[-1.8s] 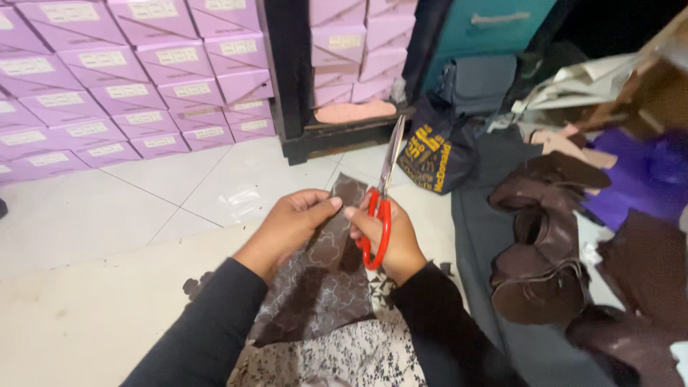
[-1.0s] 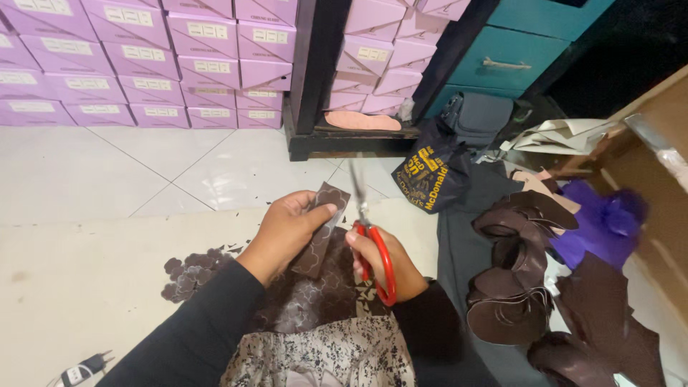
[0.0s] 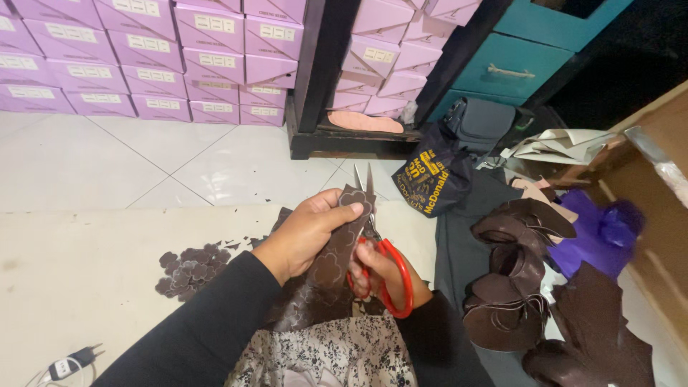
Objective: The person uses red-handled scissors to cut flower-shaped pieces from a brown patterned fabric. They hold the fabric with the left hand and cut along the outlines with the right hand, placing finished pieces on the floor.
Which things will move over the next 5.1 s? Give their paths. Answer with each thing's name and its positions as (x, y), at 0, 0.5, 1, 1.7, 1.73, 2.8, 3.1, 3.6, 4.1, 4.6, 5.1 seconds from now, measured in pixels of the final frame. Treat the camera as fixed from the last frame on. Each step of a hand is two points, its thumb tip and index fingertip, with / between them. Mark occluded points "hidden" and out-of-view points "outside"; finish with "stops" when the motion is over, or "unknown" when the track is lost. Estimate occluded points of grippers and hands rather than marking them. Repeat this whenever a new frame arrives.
red-handled scissors: (375, 241) (372, 238) (363, 241) (361, 240) (361, 240) (367, 247) (367, 243) (376, 236) (361, 239) (357, 236) (361, 241)
brown fabric strip with flower outlines: (341, 230) (342, 230) (324, 224) (331, 226) (331, 226) (321, 229) (326, 222) (341, 196) (310, 193) (309, 197) (303, 196)
left hand: (356, 205)/(362, 208) (355, 203)/(362, 203) (343, 196)/(345, 202) (344, 195)/(345, 201) (344, 194)/(345, 200) (340, 198)/(340, 205) (338, 197)/(332, 197) (357, 209)/(378, 216) (341, 194)/(344, 195) stops
right hand: (361, 248)/(361, 261) (361, 258)/(358, 263) (362, 247)/(351, 262) (354, 245)/(348, 260) (355, 245)/(348, 260) (357, 252)/(360, 273) (354, 247)/(366, 269) (363, 238)/(353, 252) (351, 241)/(344, 263) (350, 235)/(331, 245) (352, 241)/(335, 249)

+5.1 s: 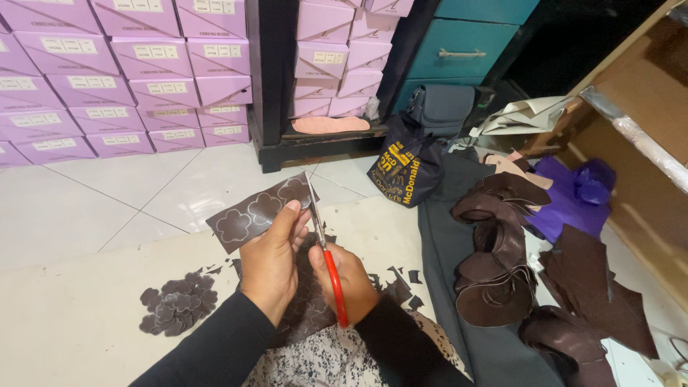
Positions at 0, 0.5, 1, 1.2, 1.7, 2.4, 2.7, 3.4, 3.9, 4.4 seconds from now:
red-handled scissors: (325, 247) (321, 251) (324, 250) (324, 249) (326, 250) (328, 249) (350, 238) (335, 250) (333, 247) (328, 247)
brown fabric strip with flower outlines: (259, 213) (246, 213) (248, 208) (247, 207) (250, 209) (252, 208) (310, 191) (299, 223) (300, 230) (304, 244)
left hand: (293, 207)/(299, 209) (284, 207)/(288, 209) (291, 204)/(289, 200) (289, 205)/(289, 200) (295, 207)/(293, 205) (296, 206)/(300, 211) (306, 221)/(308, 239) (303, 218)/(308, 225) (305, 212)/(311, 221) (305, 211)/(315, 215)
right hand: (314, 249)/(302, 259) (311, 257)/(323, 280) (313, 256)/(316, 274) (315, 255)/(319, 274) (314, 257)/(314, 270) (318, 254)/(321, 268) (341, 242)/(343, 260) (327, 255)/(329, 275) (327, 251)/(326, 272) (318, 251)/(319, 271)

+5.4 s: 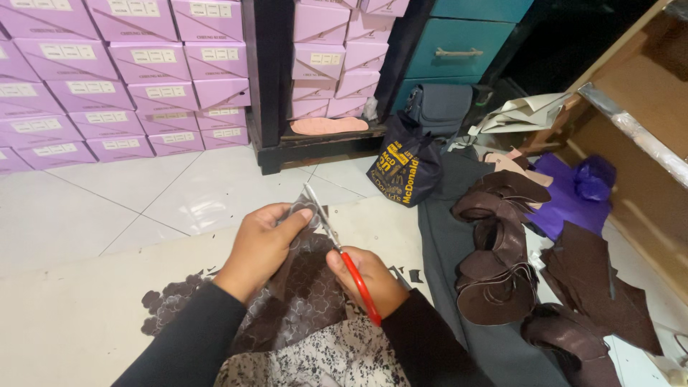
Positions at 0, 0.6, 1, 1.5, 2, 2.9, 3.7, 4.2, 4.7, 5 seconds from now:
brown fabric strip with flower outlines: (300, 226) (310, 218) (307, 218) (301, 225) (310, 210) (272, 211) (259, 210) (260, 206) (258, 202) (255, 198)
left hand: (306, 214)/(314, 216) (315, 219)/(320, 223) (310, 219)/(316, 222) (307, 225)/(310, 228) (298, 212)/(277, 214) (316, 210)/(318, 209) (307, 213)/(311, 214) (306, 213)/(308, 210) (306, 217)/(308, 221) (301, 217)/(305, 218)
right hand: (331, 253)/(339, 278) (339, 257)/(341, 276) (337, 256)/(344, 281) (333, 261)/(332, 279) (332, 252)/(343, 273) (332, 252)/(332, 272) (326, 252)/(329, 275) (325, 254)/(325, 274) (325, 257)/(326, 276) (326, 257)/(331, 279)

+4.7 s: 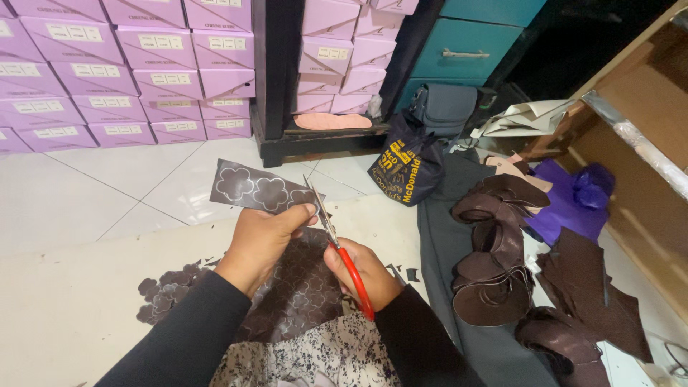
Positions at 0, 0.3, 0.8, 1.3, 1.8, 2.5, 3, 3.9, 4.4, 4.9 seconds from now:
brown fabric strip with flower outlines: (263, 190) (260, 186) (259, 185) (260, 184) (260, 184) (270, 191) (276, 195) (266, 186) (272, 191) (278, 204)

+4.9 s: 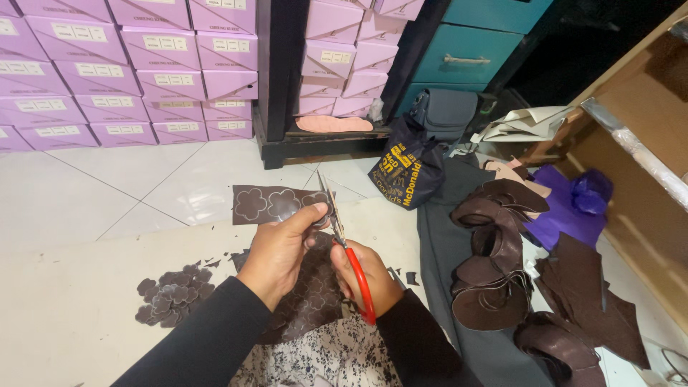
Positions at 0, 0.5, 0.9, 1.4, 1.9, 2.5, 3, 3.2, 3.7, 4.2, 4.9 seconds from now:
brown fabric strip with flower outlines: (282, 205) (283, 203) (276, 198) (276, 181) (279, 181) (273, 180) (279, 172) (292, 168) (300, 169) (304, 168) (315, 165)
left hand: (319, 208)/(321, 211) (320, 209)/(322, 212) (315, 210)/(314, 211) (310, 201)/(307, 199) (311, 207)/(303, 208) (312, 206)/(309, 202) (307, 205)/(302, 189) (304, 200)/(298, 183) (308, 204)/(304, 178) (314, 206)/(310, 185) (314, 209)/(310, 172)

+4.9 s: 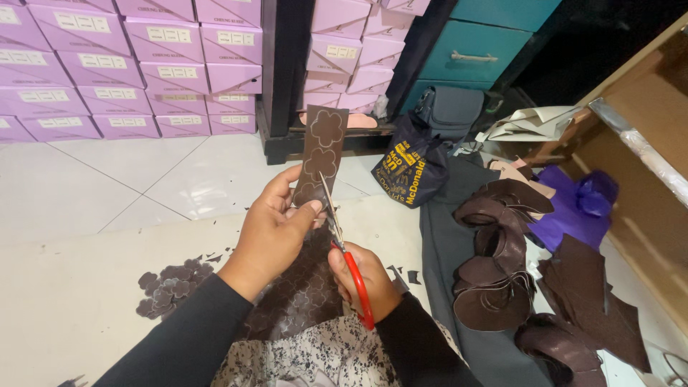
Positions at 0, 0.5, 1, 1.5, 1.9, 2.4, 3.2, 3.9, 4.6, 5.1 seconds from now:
brown fabric strip with flower outlines: (320, 161) (311, 163) (312, 163) (320, 162) (327, 167) (326, 174) (326, 180) (309, 177) stops
left hand: (318, 206)/(315, 169) (314, 201)/(305, 175) (317, 202)/(308, 175) (318, 207)/(314, 165) (315, 211)/(312, 156) (313, 211)/(311, 162) (315, 206)/(311, 167) (318, 211)/(318, 206) (320, 207)/(317, 205) (316, 204)/(315, 197)

